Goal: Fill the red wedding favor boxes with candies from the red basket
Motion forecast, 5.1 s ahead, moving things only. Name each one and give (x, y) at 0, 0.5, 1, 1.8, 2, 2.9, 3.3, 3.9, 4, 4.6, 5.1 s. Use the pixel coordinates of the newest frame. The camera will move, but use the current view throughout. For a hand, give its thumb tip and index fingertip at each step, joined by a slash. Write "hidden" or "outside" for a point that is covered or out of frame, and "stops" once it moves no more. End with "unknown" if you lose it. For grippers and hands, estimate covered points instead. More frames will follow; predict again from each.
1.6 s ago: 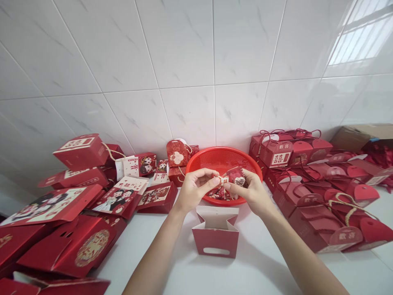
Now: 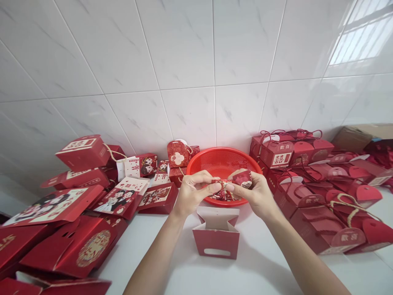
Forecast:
left hand: (223, 187)/(221, 186) (223, 188)/(216, 197) (222, 187)/(220, 187) (226, 190)/(226, 191) (227, 192)/(225, 188) (223, 185)/(222, 185) (225, 186)/(225, 187) (223, 185)/(223, 183) (223, 185)/(223, 184) (220, 182)/(221, 181) (222, 186)/(222, 185)
right hand: (226, 186)/(233, 187) (228, 185)/(236, 190) (227, 186)/(235, 190) (227, 189)/(234, 195) (229, 188)/(235, 194) (226, 190)/(230, 188) (224, 190)/(231, 192) (226, 187)/(231, 189) (225, 187)/(231, 190) (223, 191)/(229, 189) (225, 198)/(231, 188)

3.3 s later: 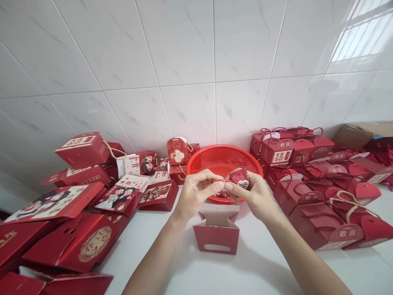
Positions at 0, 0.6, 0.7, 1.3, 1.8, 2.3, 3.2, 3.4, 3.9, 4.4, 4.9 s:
left hand: (225, 183)/(225, 184) (223, 182)/(223, 180) (223, 182)/(223, 181) (221, 179)/(221, 177) (222, 183)/(222, 182) (223, 186)/(222, 184) (224, 186)/(219, 203) (225, 189)/(220, 204) (221, 185)/(214, 199) (214, 193)/(207, 203) (214, 203)/(219, 199)
right hand: (224, 187)/(232, 189) (226, 183)/(231, 186) (226, 184)/(232, 187) (223, 188)/(229, 186) (225, 194)/(231, 185) (227, 200)/(231, 186) (229, 194)/(232, 187) (229, 196)/(231, 188) (229, 187)/(222, 181) (227, 187)/(223, 177) (222, 193)/(227, 189)

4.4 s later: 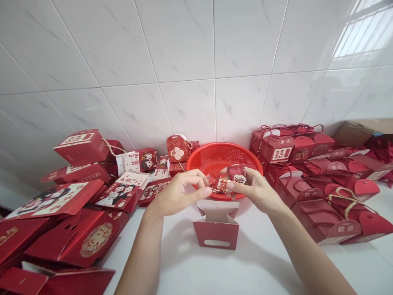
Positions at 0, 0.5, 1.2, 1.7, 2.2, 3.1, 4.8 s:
open red favor box with oval window: (216, 226) (218, 220) (217, 217) (218, 217) (218, 218) (224, 226) (220, 220)
dark red candy packet with white heart: (237, 174) (238, 180) (237, 183) (227, 178) (224, 193) hidden hidden
left hand: (213, 189)/(206, 199) (214, 199)/(219, 195) (214, 197)/(217, 191) (215, 198)/(218, 190) (216, 200)/(221, 191) (219, 210)/(222, 211) unknown
right hand: (227, 183)/(222, 174) (221, 190)/(226, 186) (222, 183)/(224, 182) (227, 179)/(224, 176) (218, 195)/(213, 196) (235, 169)/(233, 171) (230, 188)/(224, 181)

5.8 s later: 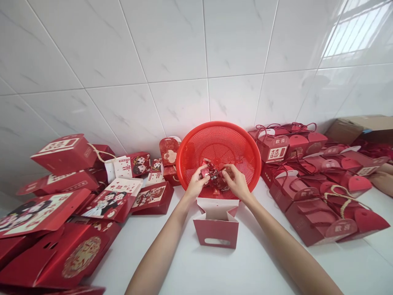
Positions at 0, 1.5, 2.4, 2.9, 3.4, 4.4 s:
left hand: (210, 176)/(209, 165) (210, 180)/(213, 173) (218, 189)/(218, 186) (212, 181)/(217, 179) (208, 169)/(210, 168) (212, 171)/(215, 170)

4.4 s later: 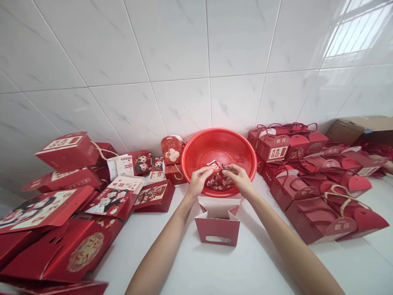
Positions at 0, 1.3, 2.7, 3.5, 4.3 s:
small red wrapped candy: (217, 169) (218, 175) stops
left hand: (213, 170)/(216, 169) (222, 179)/(219, 175) (220, 178)/(218, 181) (220, 179)/(217, 175) (221, 181)/(217, 176)
right hand: (222, 171)/(224, 172) (218, 175)/(224, 173) (217, 180)/(222, 174) stops

